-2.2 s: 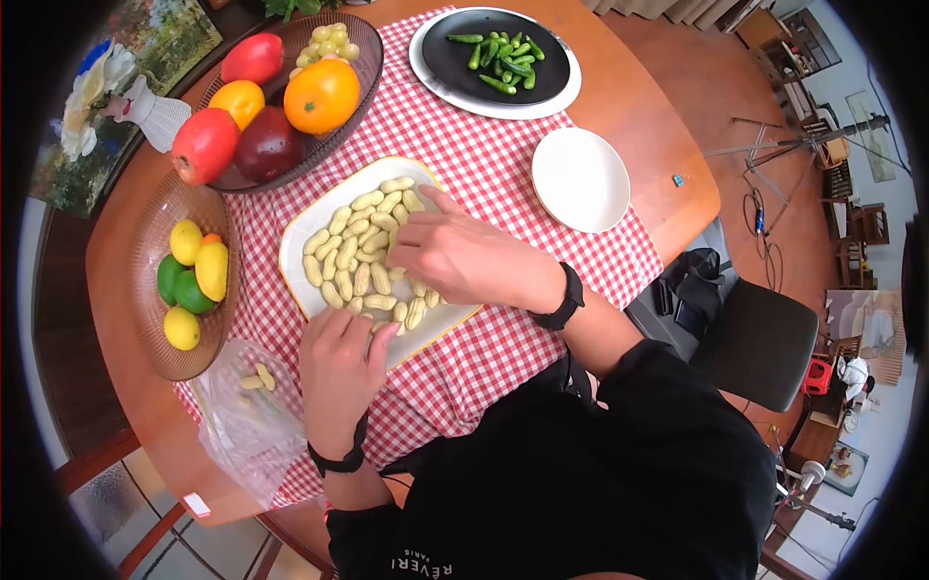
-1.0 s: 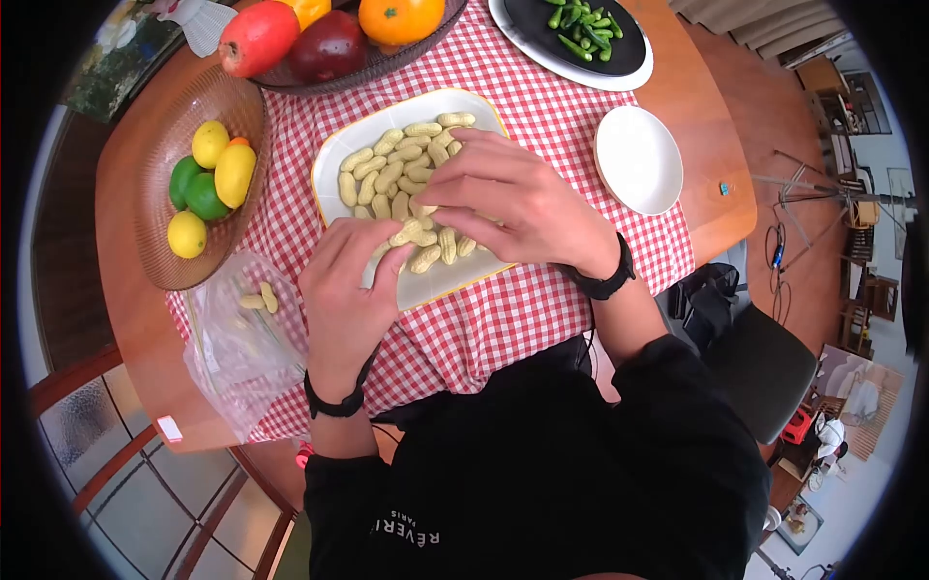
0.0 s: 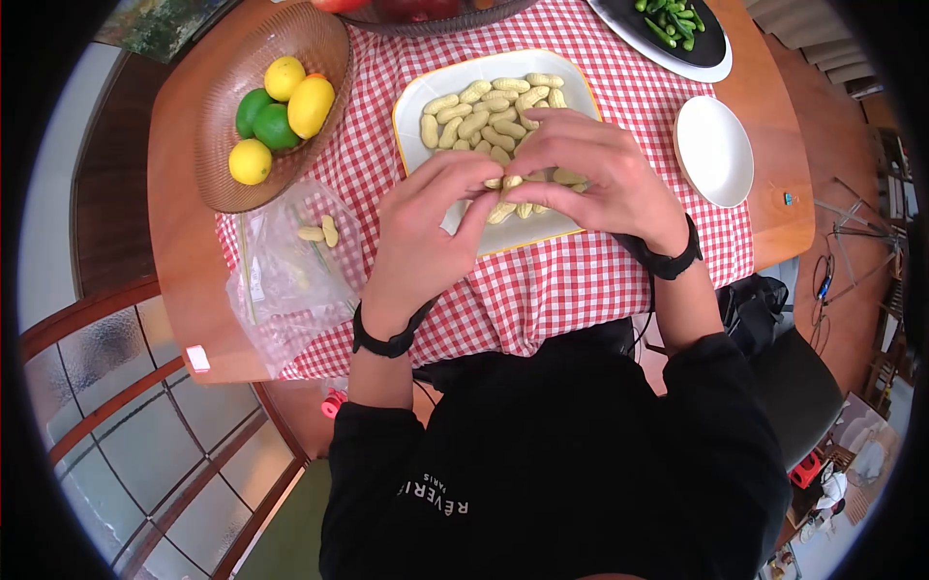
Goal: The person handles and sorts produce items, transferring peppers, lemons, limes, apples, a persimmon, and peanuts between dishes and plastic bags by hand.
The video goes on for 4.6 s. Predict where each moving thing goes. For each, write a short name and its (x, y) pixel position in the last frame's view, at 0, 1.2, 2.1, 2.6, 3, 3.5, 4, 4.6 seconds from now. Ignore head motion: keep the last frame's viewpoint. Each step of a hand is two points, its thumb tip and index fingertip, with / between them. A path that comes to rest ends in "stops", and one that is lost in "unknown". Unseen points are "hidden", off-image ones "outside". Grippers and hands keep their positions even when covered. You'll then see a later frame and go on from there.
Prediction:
peanut in shell: (512, 181) (554, 149) hidden hidden hidden hidden hidden hidden
peanut in shell: hidden hidden hidden hidden (491, 151) (492, 162) (503, 166) (508, 170)
left hand: (492, 198)/(495, 170) (481, 221)/(495, 160) (482, 201)/(474, 129) (482, 199)/(496, 171) (473, 181)/(481, 158) (479, 178)/(473, 152) (485, 182)/(486, 153) (491, 188)/(496, 158)
right hand: (515, 200)/(520, 173) (546, 166)/(549, 143) (558, 173)/(512, 106) (545, 172)/(507, 136) (540, 154)/(525, 136) (520, 178)/(506, 150) (524, 172)/(509, 150) (522, 180)/(517, 157)

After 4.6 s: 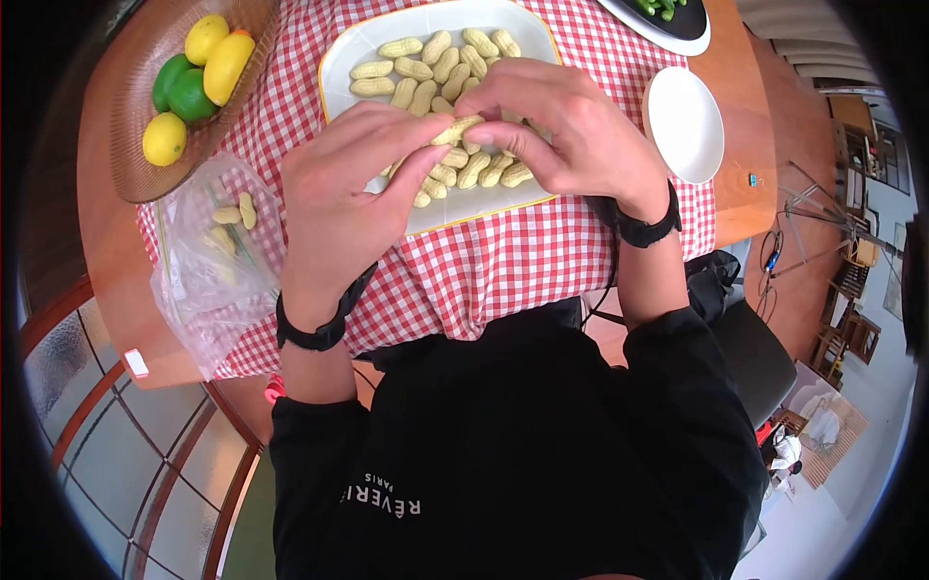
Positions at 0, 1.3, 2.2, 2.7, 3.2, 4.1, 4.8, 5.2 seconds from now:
peanut in shell: (456, 130) (462, 139) hidden hidden (238, 245) stops
peanut in shell: hidden hidden hidden (454, 131) (452, 133) (452, 121) (466, 130) (474, 132)
left hand: (432, 153)/(441, 116) (443, 159)/(450, 122) (364, 221)/(377, 193) (429, 151)/(461, 117) (445, 147)/(437, 118) (439, 144)/(440, 112) (445, 155)/(452, 119) (452, 151)/(462, 115)
right hand: (472, 143)/(468, 116) (467, 144)/(482, 120) (552, 75)/(578, 83) (507, 79)/(528, 73) (485, 141)/(481, 112) (485, 132)/(491, 82) (476, 150)/(479, 114) (488, 148)/(484, 114)

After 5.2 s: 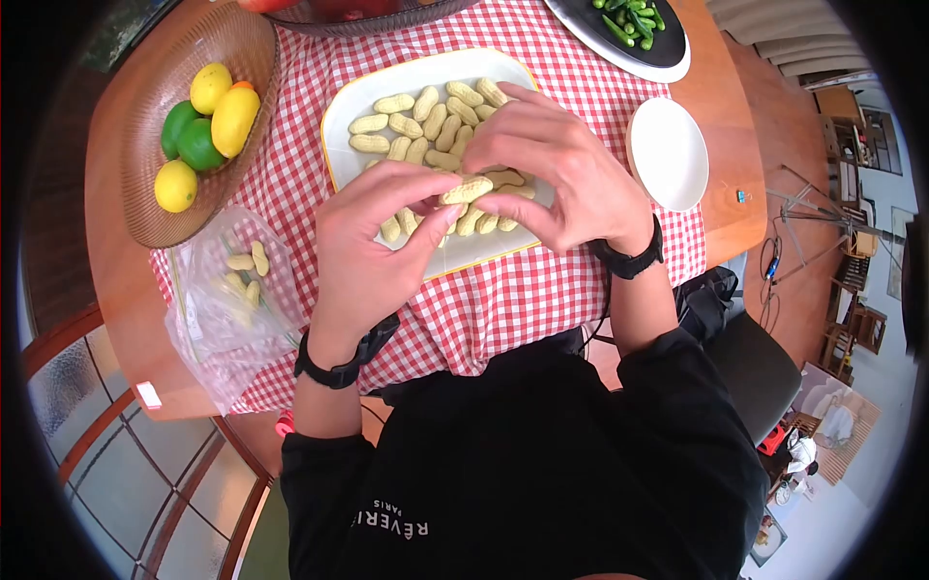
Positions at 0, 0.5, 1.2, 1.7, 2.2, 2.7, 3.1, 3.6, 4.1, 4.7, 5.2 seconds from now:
left hand: (448, 208)/(455, 176) (449, 213)/(456, 182) (437, 202)/(449, 176) (436, 202)/(449, 180) (435, 200)/(445, 180) (425, 203)/(444, 189) (435, 204)/(445, 188) (448, 213)/(449, 180) (400, 210)/(401, 161) (415, 227)/(432, 186) (411, 205)/(414, 177)
right hand: (480, 204)/(474, 172) (474, 209)/(463, 176) (474, 206)/(459, 178) (474, 205)/(462, 177) (477, 202)/(471, 181) (472, 213)/(469, 193) (469, 212)/(467, 183) (469, 211)/(462, 178) (488, 178)/(477, 137) (487, 188)/(462, 162) (482, 177)/(464, 153)

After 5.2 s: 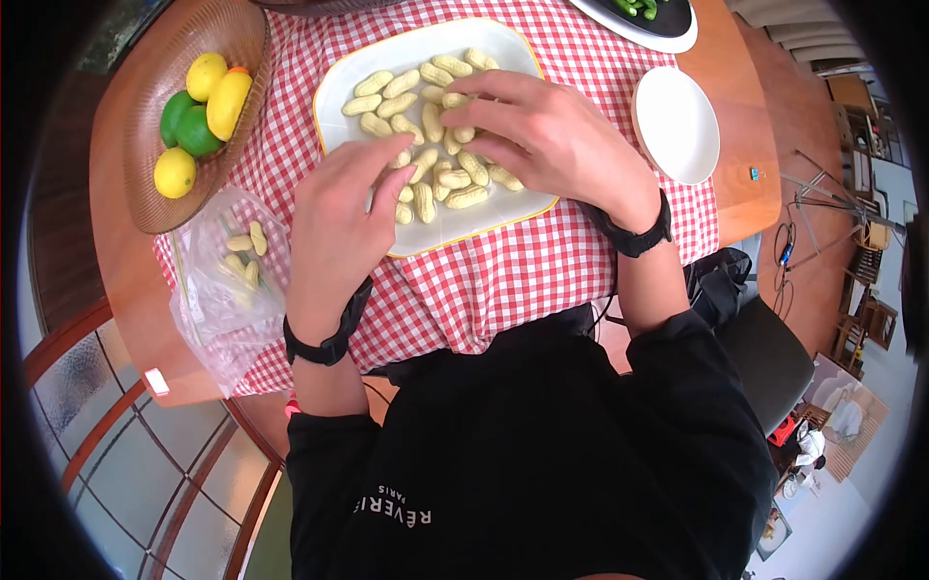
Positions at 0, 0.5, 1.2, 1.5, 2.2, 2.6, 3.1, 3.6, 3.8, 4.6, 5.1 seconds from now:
peanut in shell: hidden hidden hidden hidden hidden (414, 209) (421, 201) (402, 218) (402, 213) (413, 220) (419, 184)
peanut in shell: hidden hidden hidden hidden (452, 167) (455, 167) (458, 174) (459, 170) (457, 157) (459, 145) (453, 146)
left hand: (403, 176)/(406, 147) (398, 205)/(391, 147) (408, 189)/(416, 154) (389, 195)/(385, 163) (413, 206)/(420, 177) (423, 220)/(427, 182) (422, 217)/(424, 189) (396, 234)/(410, 198) (395, 226)/(409, 191) (393, 235)/(419, 208) (398, 196)/(405, 172)
right hand: (477, 145)/(457, 121) (480, 159)/(463, 131) (475, 140)/(455, 118) (478, 151)/(466, 129) (464, 179)/(449, 158) (464, 182)/(454, 160) (474, 189)/(456, 165) (468, 182)/(460, 163) (465, 174)/(454, 154) (459, 162)/(426, 131) (463, 165)/(462, 134)

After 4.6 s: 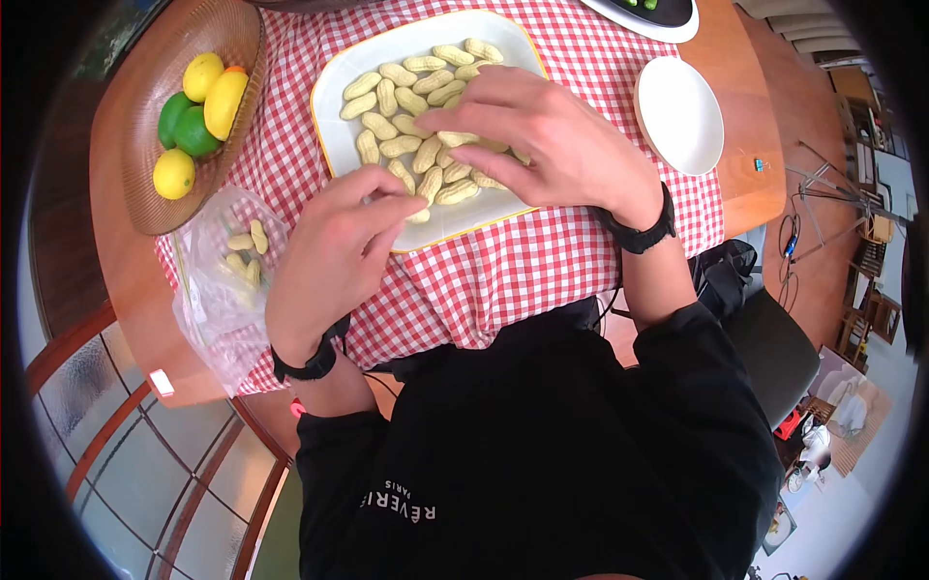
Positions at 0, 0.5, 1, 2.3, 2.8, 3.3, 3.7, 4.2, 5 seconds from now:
peanut in shell: (414, 215) (418, 178) (421, 171) (422, 173) (424, 175) (424, 174) (420, 167) (422, 167) (438, 170)
peanut in shell: (459, 138) (452, 139) (449, 147) (452, 154) (454, 157) (456, 152) (484, 144) (464, 149) (471, 156)
left hand: (393, 231)/(420, 202) (397, 191)/(404, 166) (403, 184)/(405, 164) (405, 184)/(403, 167) (405, 185)/(408, 171) (407, 186)/(410, 173) (409, 185)/(423, 151) (409, 183)/(409, 160) (425, 196)/(418, 172)
right hand: (459, 155)/(424, 124) (463, 158)/(461, 127) (460, 161)/(449, 134) (466, 171)/(445, 146) (467, 171)/(447, 150) (468, 167)/(449, 145) (499, 141)/(479, 138) (469, 162)/(455, 141) (459, 185)/(451, 154)

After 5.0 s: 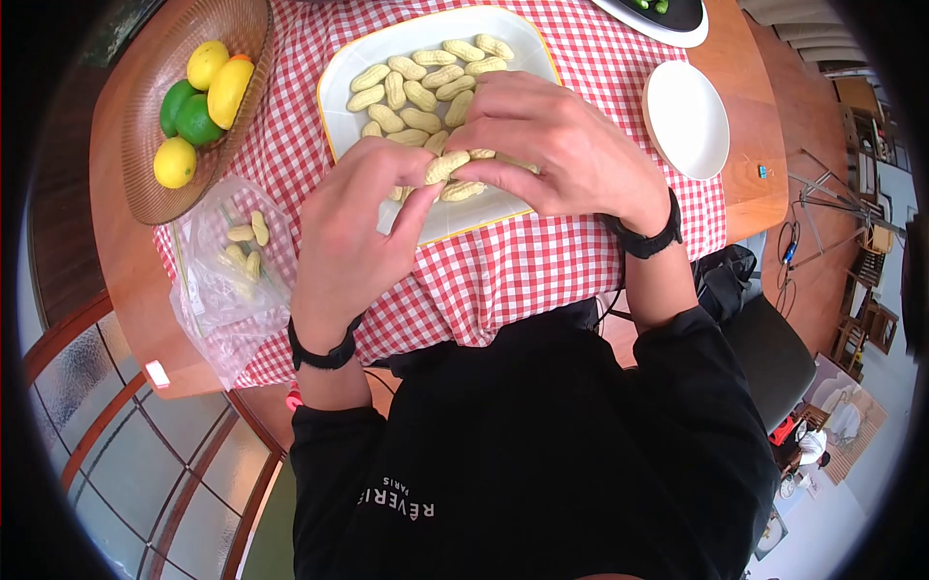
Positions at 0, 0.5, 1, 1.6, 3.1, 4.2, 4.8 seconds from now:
peanut in shell: (447, 165) (443, 170) (413, 163) hidden (263, 271) hidden hidden
left hand: (433, 191)/(427, 166) (430, 189)/(426, 160) (394, 181)/(401, 154) (399, 218)/(389, 189) (407, 156)/(414, 123) (415, 165)/(427, 125) (417, 152)/(428, 128)
right hand: (468, 181)/(461, 149) (467, 181)/(460, 150) (471, 158)/(470, 132) (476, 160)/(473, 133) (475, 124)/(455, 64) (477, 146)/(446, 129) (485, 131)/(489, 123)

